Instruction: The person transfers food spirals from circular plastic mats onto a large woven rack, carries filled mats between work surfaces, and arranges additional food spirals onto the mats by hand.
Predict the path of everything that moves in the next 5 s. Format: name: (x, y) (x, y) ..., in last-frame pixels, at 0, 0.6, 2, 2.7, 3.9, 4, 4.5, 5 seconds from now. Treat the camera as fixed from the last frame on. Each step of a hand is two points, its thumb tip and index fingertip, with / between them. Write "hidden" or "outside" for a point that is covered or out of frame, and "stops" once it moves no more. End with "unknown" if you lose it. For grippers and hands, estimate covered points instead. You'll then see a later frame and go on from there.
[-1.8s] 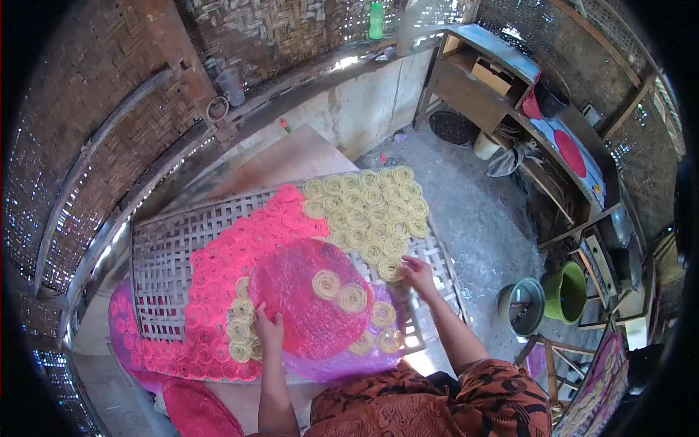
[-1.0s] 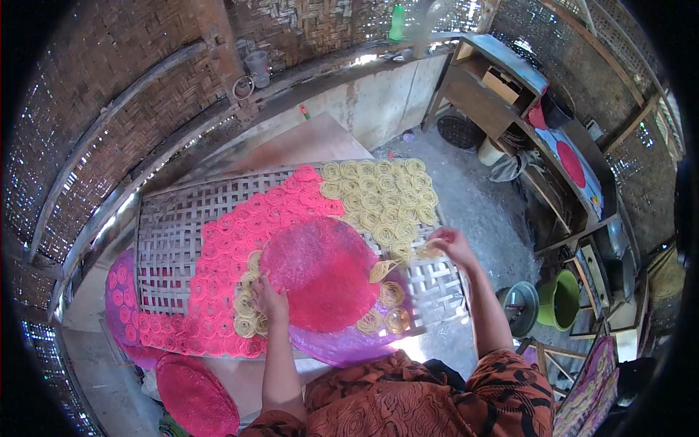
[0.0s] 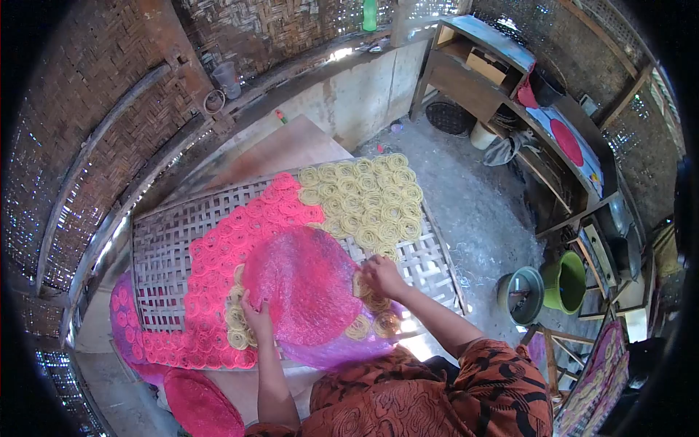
red round plastic mat: (303, 286) (260, 286) (177, 380) stops
purple round plastic mat: (344, 350) (344, 350) (344, 350) (344, 350) (328, 324) (328, 326) (307, 319) (251, 330)
yellow food spiral: (363, 283) (424, 221) (420, 228) stops
yellow food spiral: hidden (330, 277) (330, 277) (331, 299) (286, 271) (286, 271) hidden hidden
yellow food spiral: hidden hidden (294, 320) (305, 338) (305, 257) stops
yellow food spiral: hidden (356, 280) (356, 280) (356, 280) (356, 280) (356, 280) (350, 272) (326, 244)
left hand: (264, 302)/(248, 291) (221, 307)/(207, 290) (298, 334)/(289, 323) (296, 342)/(290, 337) (291, 336)/(273, 322) (289, 334)/(274, 321) (264, 337)/(260, 329) (228, 345)/(213, 334)
right hand: (369, 277)/(369, 270) (436, 220)/(436, 212) (307, 237)/(305, 229) (314, 311)/(313, 306) (314, 251)/(312, 242) (319, 256)/(314, 246) (353, 276)/(351, 266) (329, 240)/(328, 242)

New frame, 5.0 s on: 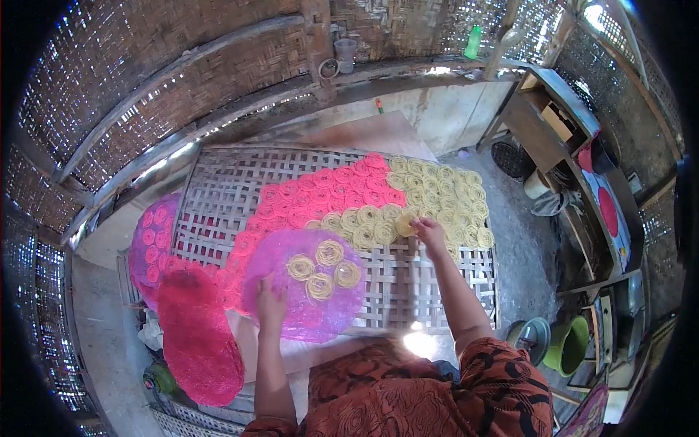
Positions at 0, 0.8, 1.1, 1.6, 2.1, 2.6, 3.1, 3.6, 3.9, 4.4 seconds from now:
purple round plastic mat: (305, 284) (300, 285) (303, 283) (301, 284) (296, 286) (305, 293) (333, 296) stops
yellow food spiral: (330, 253) (370, 247) (442, 238) hidden hidden hidden hidden hidden hidden hidden
yellow food spiral: (346, 274) (346, 274) (346, 274) (337, 275) (399, 247) stops
yellow food spiral: (320, 286) (320, 286) (320, 286) (320, 286) (320, 286) (325, 295) (399, 278) hidden hidden hidden
yellow food spiral: (300, 267) (301, 273) (298, 275) (304, 278) (295, 284) (314, 289) (299, 287) (360, 290) (435, 264) (431, 255)
left hand: (283, 290)/(270, 275) (296, 272)/(293, 266) (296, 277)/(293, 271) (304, 276)/(300, 271) (294, 282)/(289, 277) (318, 289)/(316, 283) (293, 283)/(295, 279) (354, 285)/(355, 280) (298, 285)/(286, 271) (278, 282)/(271, 279)
right hand: (415, 220)/(411, 223) (378, 243)/(377, 238) (439, 224)/(439, 222) (347, 271)/(337, 261) (397, 243)/(395, 241) (342, 296)/(334, 279) (402, 272)/(400, 271) (390, 274)/(391, 262) (433, 258)/(434, 251) (441, 270)/(441, 260)

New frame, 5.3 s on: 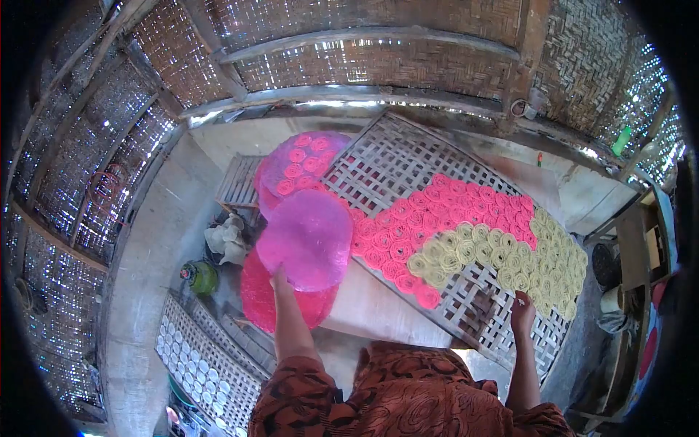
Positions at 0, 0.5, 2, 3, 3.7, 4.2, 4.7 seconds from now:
purple round plastic mat: (307, 240) (285, 282) hidden (289, 281) stops
purple round plastic mat: hidden hidden hidden hidden (526, 303) (451, 270) (454, 266)
left hand: (277, 262)/(278, 266) (264, 317)/(259, 320) unknown
right hand: (517, 301)/(518, 296) (515, 342)/(517, 336) unknown

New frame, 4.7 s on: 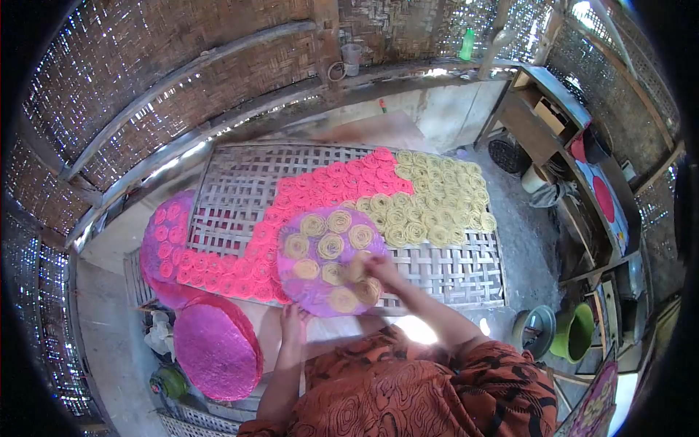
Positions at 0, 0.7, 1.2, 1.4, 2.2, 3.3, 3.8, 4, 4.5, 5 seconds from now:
purple round plastic mat: (331, 260) (349, 254) (355, 264) (357, 263) (379, 267) (354, 286) (353, 288) (367, 294) (359, 285) (416, 271)
yellow food spiral: (360, 265) (409, 254) (409, 254) (409, 254) (409, 254) (409, 254) hidden hidden hidden hidden
yellow food spiral: (343, 299) (365, 278) (432, 250) (430, 248) (430, 252) (430, 252) hidden hidden hidden hidden
yellow food spiral: hidden hidden (383, 287) (383, 287) (394, 282) (451, 270) (421, 273) stops
yellow food spiral: hidden hidden (359, 286) (359, 286) (359, 286) (359, 286) (359, 286) (353, 293) (449, 249) (455, 252)
yellow food spiral: hidden hidden (314, 267) (314, 267) (314, 267) (314, 267) (314, 267) (314, 267) (314, 267) (366, 247)
yellow food spiral: hidden hidden (331, 244) (331, 244) (331, 244) (331, 244) (331, 244) (331, 244) (331, 244) (364, 247)
left hand: (297, 302)/(297, 299) (350, 296)/(352, 287) (337, 321)/(339, 313) (331, 322)/(333, 315) (342, 313)/(356, 300) (300, 315)/(300, 311) (310, 304)/(311, 294) (322, 298)/(325, 287) (291, 285)/(293, 282) (346, 267)/(347, 263)
right hand: (364, 261)/(362, 263) (368, 278)/(364, 276) (443, 238)/(440, 238) (451, 231)/(447, 231) (407, 271)/(402, 274) (454, 261)/(454, 257) (381, 278)/(381, 269) (340, 280)/(341, 274) (461, 247)/(460, 243) (363, 255)/(363, 247)

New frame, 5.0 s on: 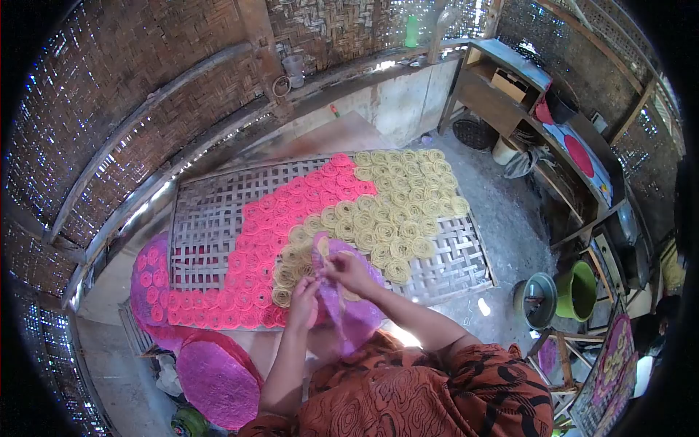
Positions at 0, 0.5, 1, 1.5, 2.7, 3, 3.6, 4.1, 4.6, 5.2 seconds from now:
purple round plastic mat: (347, 293) (370, 285) (370, 285) (370, 285) (325, 288) (328, 283) (336, 299) (366, 288) (375, 284) (364, 292)
yellow food spiral: (325, 262) (418, 267) (447, 241) (426, 263) hidden hidden hidden hidden hidden hidden
yellow food spiral: (314, 266) (347, 263) (381, 258) (306, 235) hidden hidden hidden hidden hidden hidden
yellow food spiral: hidden hidden hidden (316, 252) (323, 249) (381, 249) (421, 284) (444, 285) hidden hidden
yellow food spiral: hidden hidden hidden (344, 251) (344, 251) (344, 251) (344, 251) (422, 236) (431, 268) (440, 263)
yellow food spiral: hidden hidden hidden (348, 278) (348, 278) (348, 278) (348, 278) (348, 278) (348, 278) (443, 238)
left hand: (315, 283)/(316, 279) (286, 281)/(283, 278) (367, 263)/(369, 255) (292, 251)/(295, 241) (303, 268)/(303, 258) (295, 279)/(296, 265) (307, 272)/(307, 267) (319, 269)/(329, 265) (340, 271)/(343, 263) (328, 281)/(323, 271)
right hand: (329, 269)/(329, 260) (424, 258)/(423, 256) (443, 232)/(437, 230) (427, 262)/(428, 255) (336, 253)/(337, 246) (388, 249)/(386, 244) (433, 274)/(434, 264) (432, 235)/(429, 231) (427, 269)/(430, 261) (450, 238)/(449, 229)

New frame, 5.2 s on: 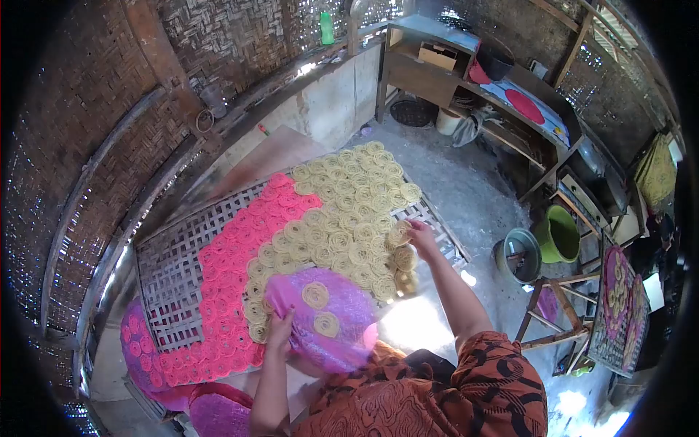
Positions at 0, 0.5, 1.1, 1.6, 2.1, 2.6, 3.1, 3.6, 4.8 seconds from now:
purple round plastic mat: (323, 319) (335, 289) (317, 256) (281, 256) (180, 394) (230, 427) (242, 434) hidden hidden
yellow food spiral: (316, 295) (345, 248) (405, 219) hidden hidden hidden hidden hidden hidden
yellow food spiral: (327, 323) (327, 323) (327, 323) (420, 207) hidden hidden hidden hidden hidden
left hand: (294, 309)/(288, 299) (307, 274)/(318, 270) (294, 259)/(302, 251) (246, 281)/(253, 275) (184, 424)/(188, 416) outside outside (492, 273)/(479, 268) (614, 267)/(611, 266)
right hand: (407, 231)/(403, 221) (352, 243)/(349, 239) (394, 218)/(395, 211) (421, 205)/(419, 200) (436, 213)/(433, 201) (517, 256)/(519, 245) (613, 273)/(617, 268) (632, 324)/(630, 326) (636, 291)/(634, 293)

